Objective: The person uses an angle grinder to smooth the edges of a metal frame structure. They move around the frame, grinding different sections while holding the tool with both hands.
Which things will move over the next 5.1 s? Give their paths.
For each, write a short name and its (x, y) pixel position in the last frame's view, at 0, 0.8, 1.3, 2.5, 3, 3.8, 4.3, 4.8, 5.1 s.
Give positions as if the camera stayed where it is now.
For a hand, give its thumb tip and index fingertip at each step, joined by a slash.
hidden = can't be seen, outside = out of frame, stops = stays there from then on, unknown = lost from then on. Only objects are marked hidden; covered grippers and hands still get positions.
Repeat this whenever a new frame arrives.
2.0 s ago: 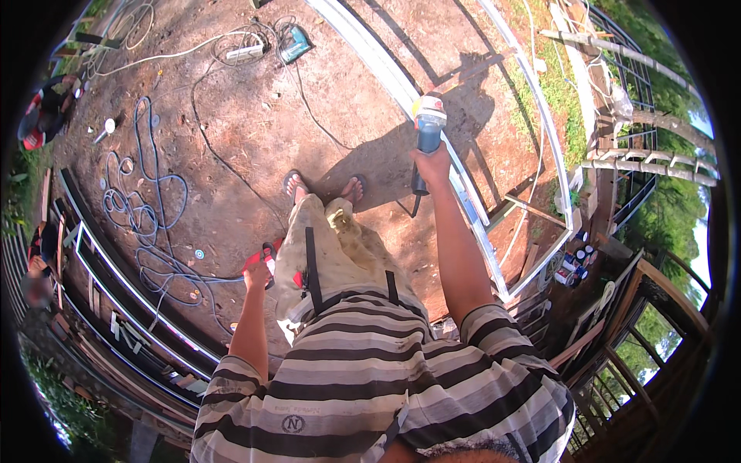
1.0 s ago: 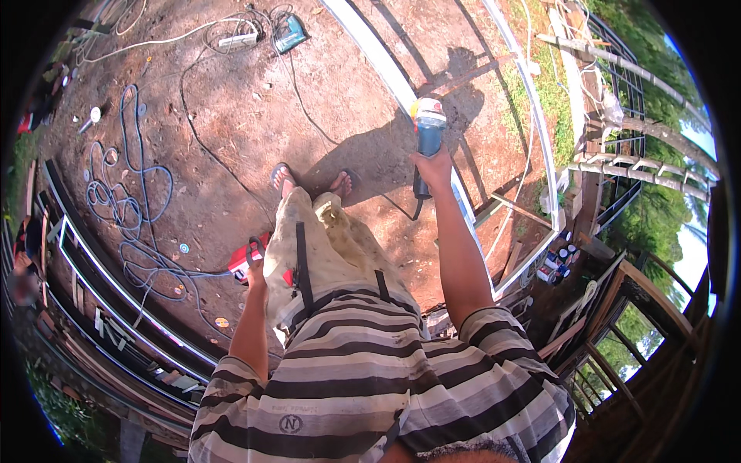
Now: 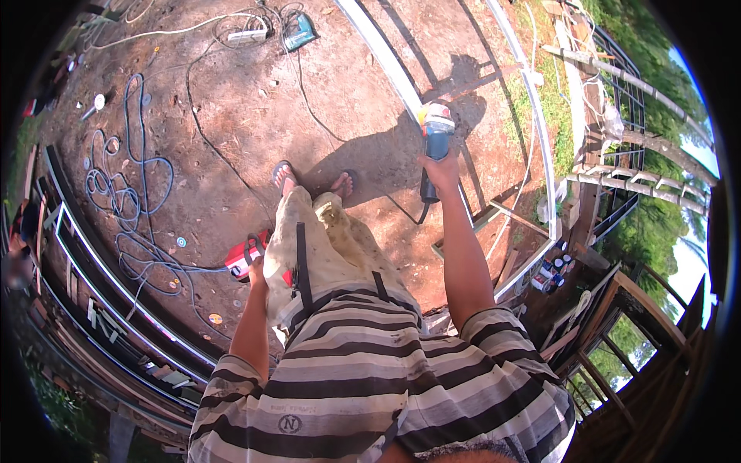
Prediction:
blue corded angle grinder: (437, 141) (437, 146) (432, 138) (507, 157) (528, 97) (527, 92) (527, 93) (529, 111) (526, 95)
left hand: (264, 256)/(265, 256) (262, 253)/(262, 252) (265, 246)/(263, 246) (336, 70)/(322, 80) (358, 49)/(349, 66) (357, 53)/(357, 68) (349, 58)/(347, 75) (361, 55)/(345, 66) (353, 58)/(345, 74)
right hand: (421, 159)/(436, 153) (423, 162)/(437, 154) (419, 158)/(435, 151) (491, 156)/(497, 159) (517, 94)/(522, 101) (515, 92)/(523, 98) (515, 92)/(523, 100) (515, 108)/(518, 110) (515, 98)/(523, 102)

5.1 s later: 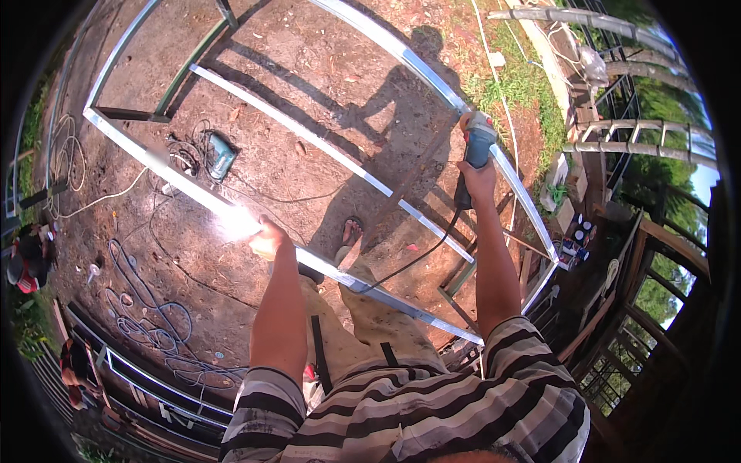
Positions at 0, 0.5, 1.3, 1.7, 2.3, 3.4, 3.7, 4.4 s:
right hand: (462, 163)/(475, 160) (458, 163)/(473, 160) (458, 163)/(473, 159) (458, 164)/(473, 158) (460, 166)/(474, 162) (467, 165)/(486, 158) (468, 165)/(488, 155) (479, 164)/(495, 149)

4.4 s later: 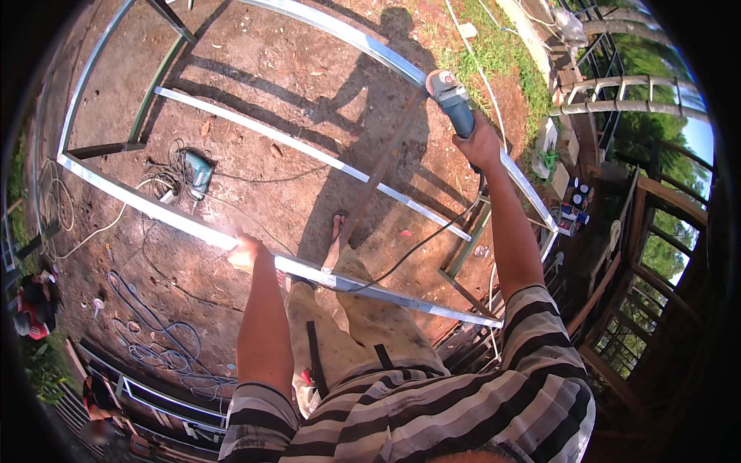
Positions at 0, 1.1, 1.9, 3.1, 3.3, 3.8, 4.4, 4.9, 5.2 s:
blue corded angle grinder: (460, 115) (458, 115) (451, 119) (479, 353) (476, 342) (475, 323) stops
left hand: (237, 229)/(248, 242) (237, 228)/(249, 240) (238, 228)/(250, 240) (313, 312)/(307, 309) (318, 313)/(312, 309) (342, 340)/(338, 338) (346, 338)/(343, 336) stops
right hand: (456, 136)/(471, 117) (450, 134)/(466, 119) (437, 137)/(456, 128) (468, 357)/(470, 356) (467, 347)/(473, 345) (467, 331)/(474, 328) stops

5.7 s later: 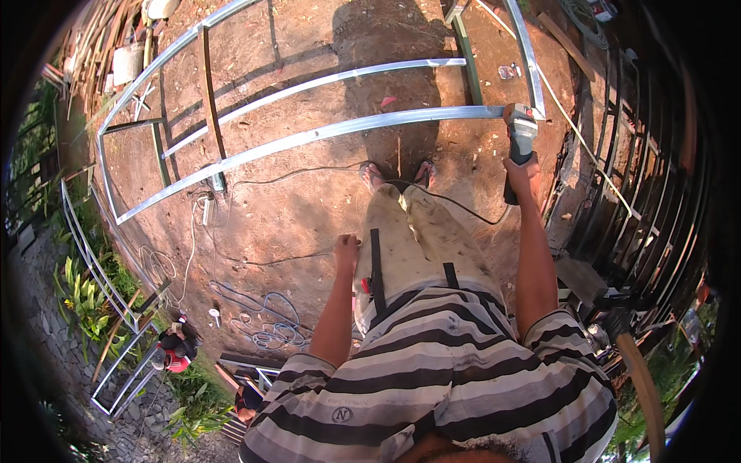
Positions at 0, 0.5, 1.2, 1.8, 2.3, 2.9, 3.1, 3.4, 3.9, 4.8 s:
blue corded angle grinder: (520, 146) (526, 150) (537, 157) (535, 150) (552, 149) (548, 151) (546, 151) (543, 152) stops
left hand: (353, 235)/(352, 234) (340, 143)/(307, 130) (346, 166)/(319, 155) (358, 164)/(338, 160) (374, 125)/(370, 134) (382, 123)/(364, 131) (381, 127)/(362, 131) (378, 129)/(364, 138) (377, 138)/(364, 146) (384, 132)/(359, 133)
right hand: (507, 159)/(523, 158) (509, 162)/(525, 161) (522, 167)/(533, 168) (520, 162)/(533, 159) (539, 158)/(551, 160) (536, 160)/(549, 161) (534, 161)/(547, 162) stops

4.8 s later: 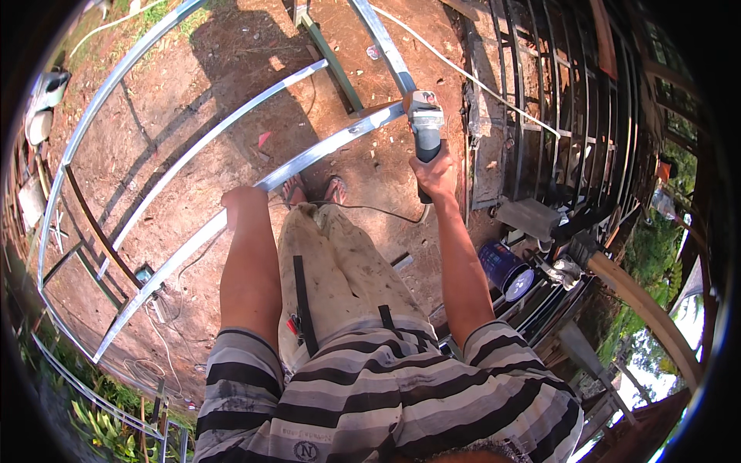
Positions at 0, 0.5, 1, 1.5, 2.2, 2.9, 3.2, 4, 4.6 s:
blue corded angle grinder: (426, 138) (433, 139) (428, 138) (443, 145) (443, 152) (428, 138) (434, 143) stops
left hand: (258, 194)/(237, 206) (255, 195)/(247, 204) (258, 196)/(246, 201) (259, 194)/(252, 200) (260, 196)/(248, 202) stops

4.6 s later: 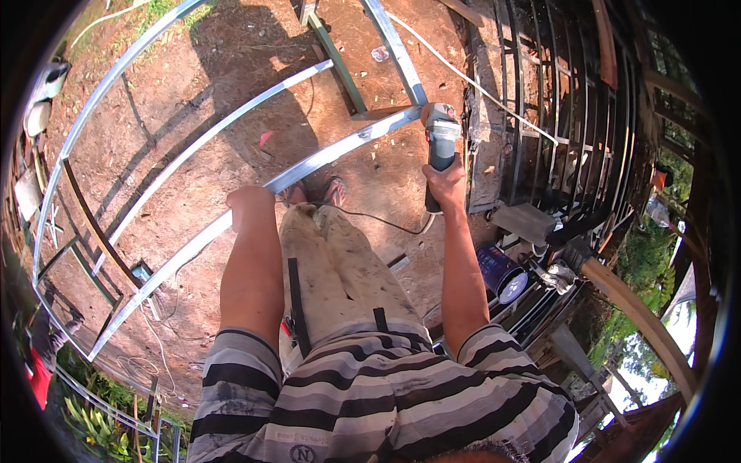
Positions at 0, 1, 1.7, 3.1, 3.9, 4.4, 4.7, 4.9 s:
blue corded angle grinder: (441, 149) (440, 145) (447, 152) (444, 148) (445, 157) (437, 158) (427, 157) (417, 161)
left hand: (260, 199)/(249, 204) (261, 200)/(243, 206) (258, 201)/(253, 204) (259, 198)/(255, 206) (255, 201)/(250, 208) (244, 192)/(237, 204) (245, 274)/(242, 275) (279, 327)/(273, 328)
right hand: (428, 166)/(445, 159) (426, 163)/(445, 156) (432, 168)/(452, 163) (431, 166)/(450, 158) (427, 167)/(439, 166) (424, 163)/(423, 161) (423, 156)/(414, 159) (410, 162)/(400, 164)

